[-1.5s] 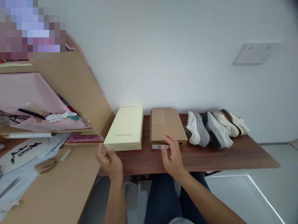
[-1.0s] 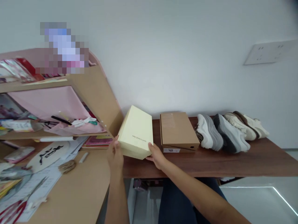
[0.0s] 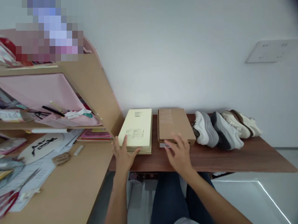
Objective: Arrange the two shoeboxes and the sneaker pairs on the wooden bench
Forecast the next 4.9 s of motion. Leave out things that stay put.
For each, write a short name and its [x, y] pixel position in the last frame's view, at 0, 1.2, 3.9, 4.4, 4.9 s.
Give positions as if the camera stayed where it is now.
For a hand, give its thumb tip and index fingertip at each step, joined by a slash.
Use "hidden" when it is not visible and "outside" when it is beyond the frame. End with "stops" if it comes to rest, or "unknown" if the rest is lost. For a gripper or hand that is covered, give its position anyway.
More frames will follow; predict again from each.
pale yellow shoebox: [137, 129] [140, 129] [136, 120] [137, 120] [133, 118]
left hand: [138, 147]/[124, 137] [134, 138]/[132, 134] unknown
right hand: [166, 150]/[165, 143] [176, 140]/[178, 129] [144, 128]/[149, 129] [147, 127]/[149, 131] [140, 129]/[149, 131]

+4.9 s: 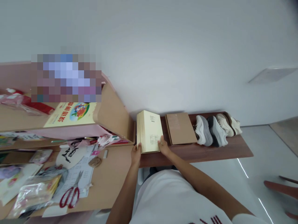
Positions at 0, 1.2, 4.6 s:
pale yellow shoebox: [149, 131] [156, 130] [150, 132]
left hand: [140, 144]/[141, 145] [146, 143]/[148, 144] [178, 136]/[173, 133]
right hand: [157, 140]/[161, 137] [163, 140]/[166, 133] [189, 134]/[185, 130]

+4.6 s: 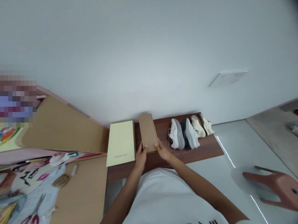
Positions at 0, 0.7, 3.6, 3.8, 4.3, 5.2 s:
brown cardboard shoebox: [149, 132] [156, 131] [150, 135] stops
white sneaker with gray sole: [176, 134] [176, 134] [175, 133] [175, 133] [169, 130] [167, 130]
white sneaker with gray sole: [190, 134] [190, 134] [189, 133] [187, 132] [183, 129] [179, 128]
left hand: [145, 145]/[144, 141] [147, 141]/[147, 143] [178, 148]/[176, 143] [176, 147]/[175, 144] [175, 145]/[176, 142] [175, 144]/[174, 142]
right hand: [155, 143]/[156, 137] [169, 139]/[166, 131] [195, 145]/[195, 144] [195, 144]/[194, 144] [188, 144]/[187, 143] [182, 141]/[181, 140]

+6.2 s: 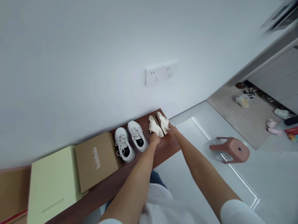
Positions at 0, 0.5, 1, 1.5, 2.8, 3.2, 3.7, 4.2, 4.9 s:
white sneaker with gray sole: [124, 144] [124, 144] [124, 144] [124, 144] [124, 144] [125, 144] [131, 145] stops
white sneaker with gray sole: [138, 136] [138, 136] [138, 136] [138, 136] [138, 136] [138, 137] [147, 135] stops

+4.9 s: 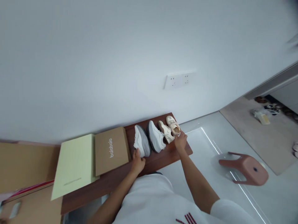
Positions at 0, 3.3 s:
white sneaker with gray sole: [142, 141] [129, 151]
small cream sneaker: [173, 126] [152, 146]
left hand: [143, 159]/[138, 149] [45, 201]/[43, 192]
right hand: [175, 136]/[178, 133] [78, 188]/[88, 180]

